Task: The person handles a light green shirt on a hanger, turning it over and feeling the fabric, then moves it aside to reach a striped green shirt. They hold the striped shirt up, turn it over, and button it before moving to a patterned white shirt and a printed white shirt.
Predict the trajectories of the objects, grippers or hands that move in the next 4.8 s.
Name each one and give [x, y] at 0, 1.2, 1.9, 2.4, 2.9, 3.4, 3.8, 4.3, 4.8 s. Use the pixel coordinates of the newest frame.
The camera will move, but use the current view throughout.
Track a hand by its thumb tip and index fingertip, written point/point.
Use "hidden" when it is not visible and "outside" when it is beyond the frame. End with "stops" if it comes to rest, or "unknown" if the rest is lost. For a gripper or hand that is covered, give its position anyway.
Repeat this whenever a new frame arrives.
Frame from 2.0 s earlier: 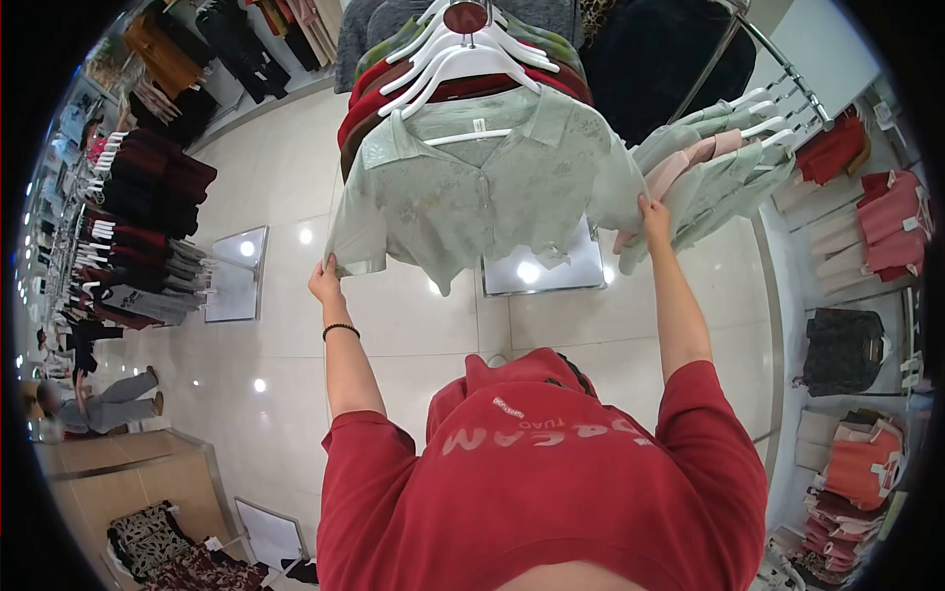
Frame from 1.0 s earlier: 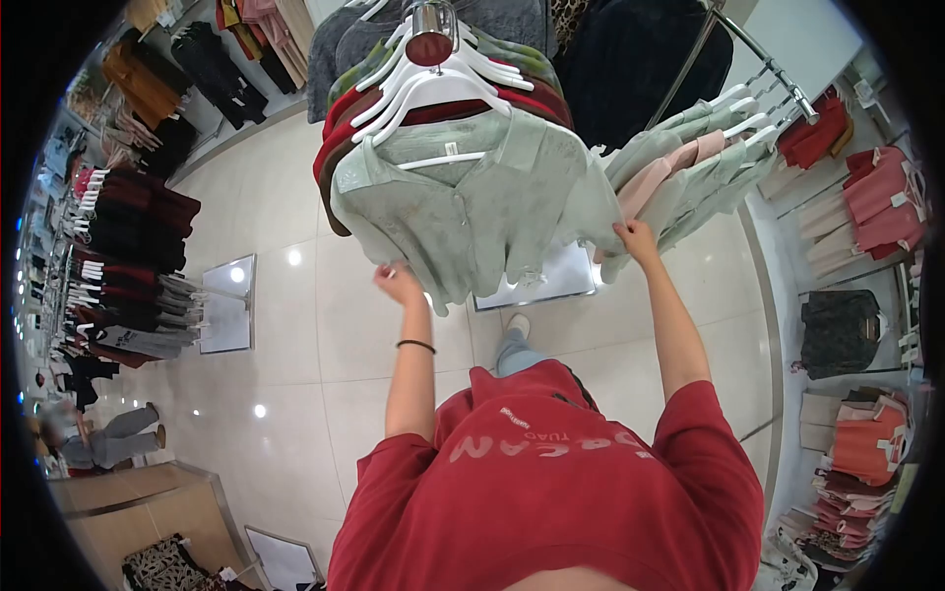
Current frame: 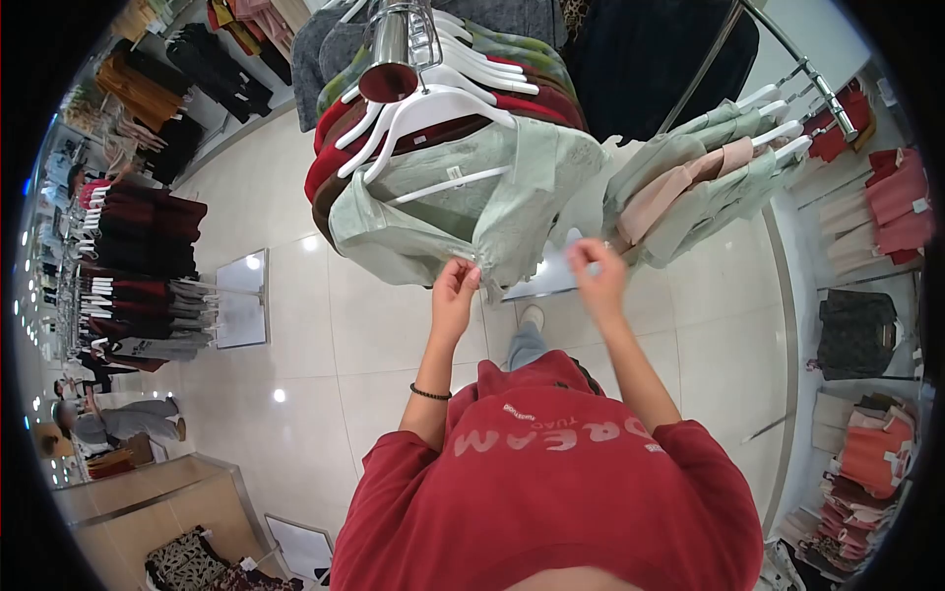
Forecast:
light green button-up shirt on hanger: [472, 244] [478, 254] [477, 261] [472, 264] [461, 274] [454, 259] [462, 267] [468, 241] [460, 232]
left hand: [477, 269]/[477, 270] [479, 277]/[477, 266] [488, 284]/[481, 277] [492, 303]/[488, 300] [461, 285]/[464, 280] [425, 239]/[428, 239] [421, 267]/[426, 269] [433, 328]/[435, 329] [441, 326]/[445, 329]
right hand: [568, 254]/[574, 249] [498, 276]/[493, 276] [498, 277]/[494, 275] [493, 293]/[491, 283] [483, 333]/[491, 326] [479, 349]/[482, 351] [508, 340]/[514, 354] [505, 324]/[505, 324] [546, 346]/[546, 347]

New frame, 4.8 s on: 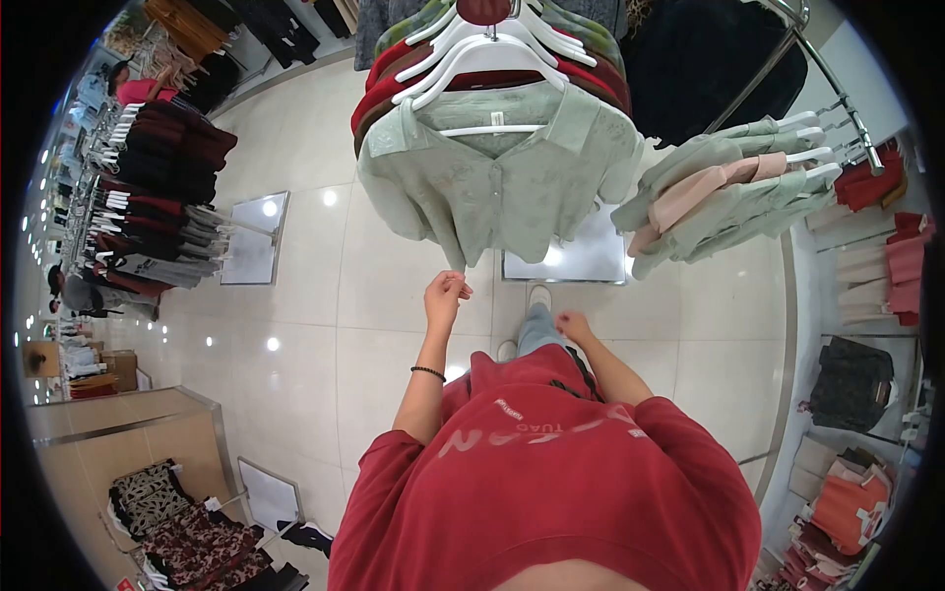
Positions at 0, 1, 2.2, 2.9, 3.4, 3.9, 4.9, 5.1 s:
left hand: [460, 276]/[463, 280] [499, 183]/[493, 191] [491, 281]/[481, 277] [377, 189]/[366, 186] [369, 217]/[365, 218] [347, 229]/[359, 227] [308, 252]/[321, 233] [297, 274]/[305, 253]
right hand: [556, 322]/[556, 324] [591, 337]/[592, 339] [584, 323]/[584, 324] [623, 154]/[647, 133] [647, 195]/[651, 197] [666, 206]/[665, 206] [685, 205]/[679, 192] [699, 228]/[695, 208]

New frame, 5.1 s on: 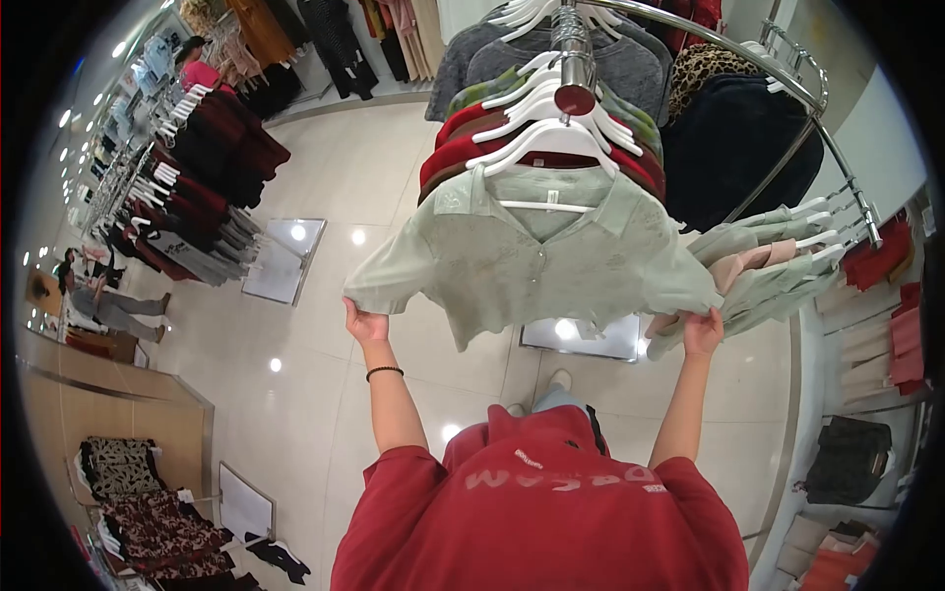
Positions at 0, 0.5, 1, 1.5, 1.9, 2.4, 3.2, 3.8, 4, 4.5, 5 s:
light green button-up shirt on hanger: [537, 266] [538, 269] [543, 268] [545, 263] [557, 250] stops
green striped shirt on hanger: hidden hidden hidden hidden hidden hidden [637, 149] [637, 149] [637, 149] [606, 144] [678, 160]
bunch of red and brown tops on hangers: [546, 158] [546, 158] [546, 158] [546, 158] [546, 158] [546, 158] [633, 190] [607, 204] [608, 217] [605, 244] [603, 248]
left hand: [342, 298]/[352, 280] [392, 287]/[399, 275] [433, 280]/[441, 284] [422, 308]/[423, 307] [475, 310]/[477, 308] [597, 348]/[596, 347] [664, 187]/[665, 168] [645, 151]/[634, 138] [644, 167]/[626, 164] [655, 197]/[648, 181] [651, 197]/[644, 183]
right hand: [713, 309]/[711, 291] [704, 319]/[696, 306] [689, 327]/[679, 318] [681, 338]/[678, 335] [648, 349]/[646, 349] [712, 343]/[708, 341] [717, 371]/[713, 375] [717, 272]/[710, 277] [710, 206]/[704, 203] [637, 138]/[642, 135] [746, 129]/[748, 132]

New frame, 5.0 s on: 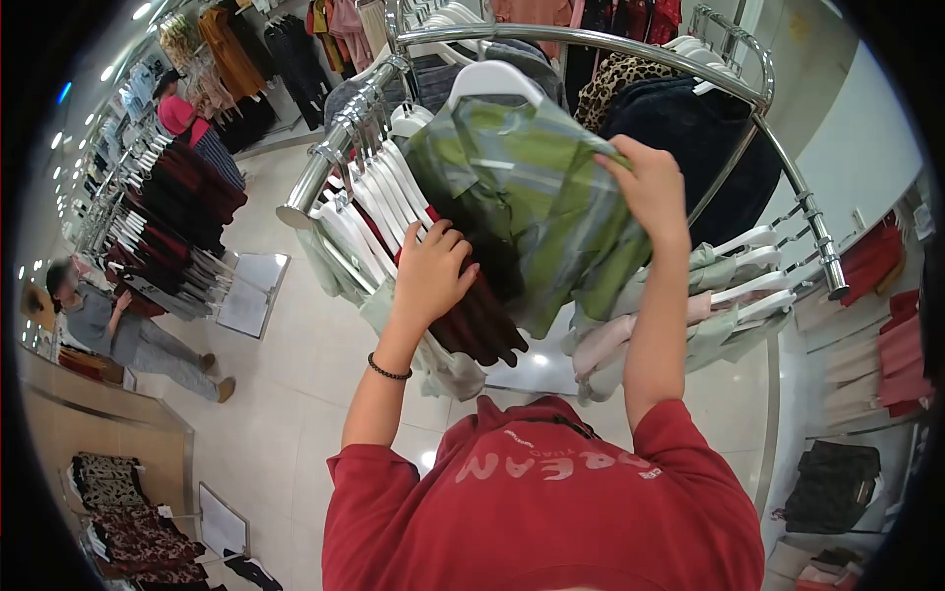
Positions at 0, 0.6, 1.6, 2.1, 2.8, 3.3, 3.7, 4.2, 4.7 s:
green striped shirt on hanger: [534, 207] [643, 202] [484, 388] [435, 370] [423, 350] [425, 375] [455, 372] [443, 335] [452, 353]
bunch of red and brown tops on hangers: [470, 310] [485, 293] [495, 228] stops
left hand: [474, 266]/[465, 251] [522, 283]/[505, 236] [351, 429]/[369, 404] [346, 434]/[361, 420] [408, 411]/[410, 403] [372, 469]/[373, 464] [407, 443]/[409, 440] [417, 407]/[417, 409] [395, 408]/[401, 413]
right hand: [600, 155]/[612, 156] [846, 201]/[840, 183] [613, 289]/[603, 278] [492, 287]/[492, 269] [549, 342]/[543, 330] [585, 384]/[587, 379] [632, 405]/[638, 410] [589, 444]/[594, 438] [596, 483]/[596, 478]

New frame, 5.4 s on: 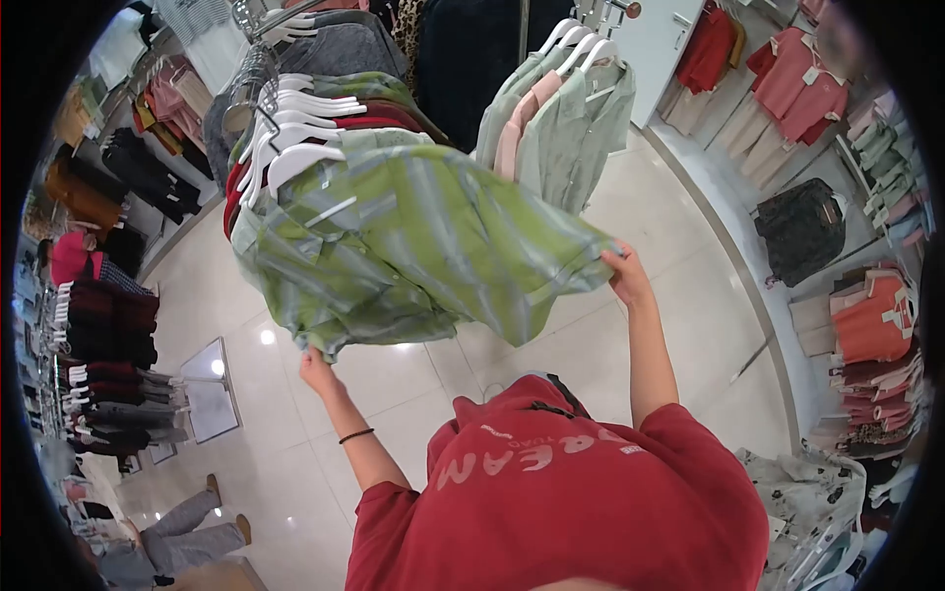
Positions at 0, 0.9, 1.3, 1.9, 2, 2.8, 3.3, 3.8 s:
green striped shirt on hanger: [406, 251] [380, 290] [401, 245] [453, 247] [497, 262] hidden hidden hidden
white floral shirt on hanger: [805, 510] [805, 510] [805, 510] [805, 510] [805, 510] [805, 510] [805, 510] [803, 540]
left hand: [309, 340]/[318, 338] [264, 377]/[282, 378] [383, 283]/[386, 280] [582, 330]/[567, 305] [606, 330]/[579, 296] [735, 516]/[748, 497] [782, 528]/[797, 515] [786, 496]/[792, 494]
right hand: [604, 251]/[597, 239] [623, 219]/[613, 215] [604, 236]/[589, 234] [668, 339]/[659, 338] [697, 359]/[691, 359] [751, 587]/[748, 586] outside [728, 546]/[722, 558]

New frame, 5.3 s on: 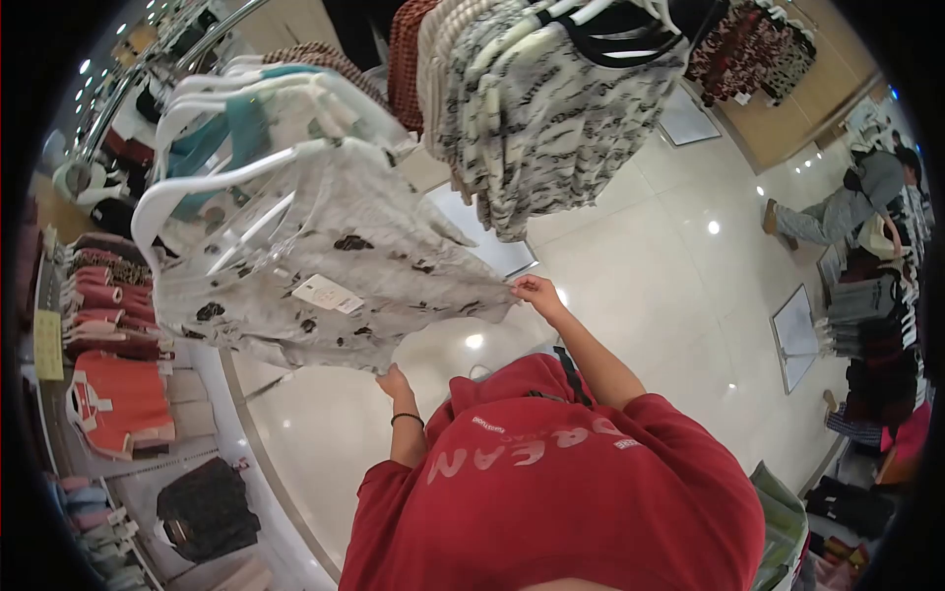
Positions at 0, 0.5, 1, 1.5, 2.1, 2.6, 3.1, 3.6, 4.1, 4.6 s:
white floral shirt on hanger: [337, 281] [340, 242] stops
white script-print shirt with black collar on hanger: [576, 126] [576, 126] [572, 126] [567, 154] [593, 137] [607, 140] [594, 142] [599, 130] [593, 143] [591, 143]
left hand: [391, 361]/[382, 369] [519, 233]/[485, 221] [516, 221]/[520, 227] [533, 249]/[520, 252] [524, 217]/[518, 218] [588, 225]/[561, 217] [554, 223]/[532, 215] [541, 199]/[520, 206] [557, 227]/[528, 224] [555, 238]/[533, 227]
right hand: [514, 288]/[514, 287] [633, 203]/[631, 201] [621, 164]/[619, 150] [628, 219]/[625, 214] [677, 184]/[664, 192] [658, 211]/[656, 209] [672, 199]/[667, 201] [680, 187]/[673, 189] [651, 214]/[647, 213] [647, 254]/[646, 251]

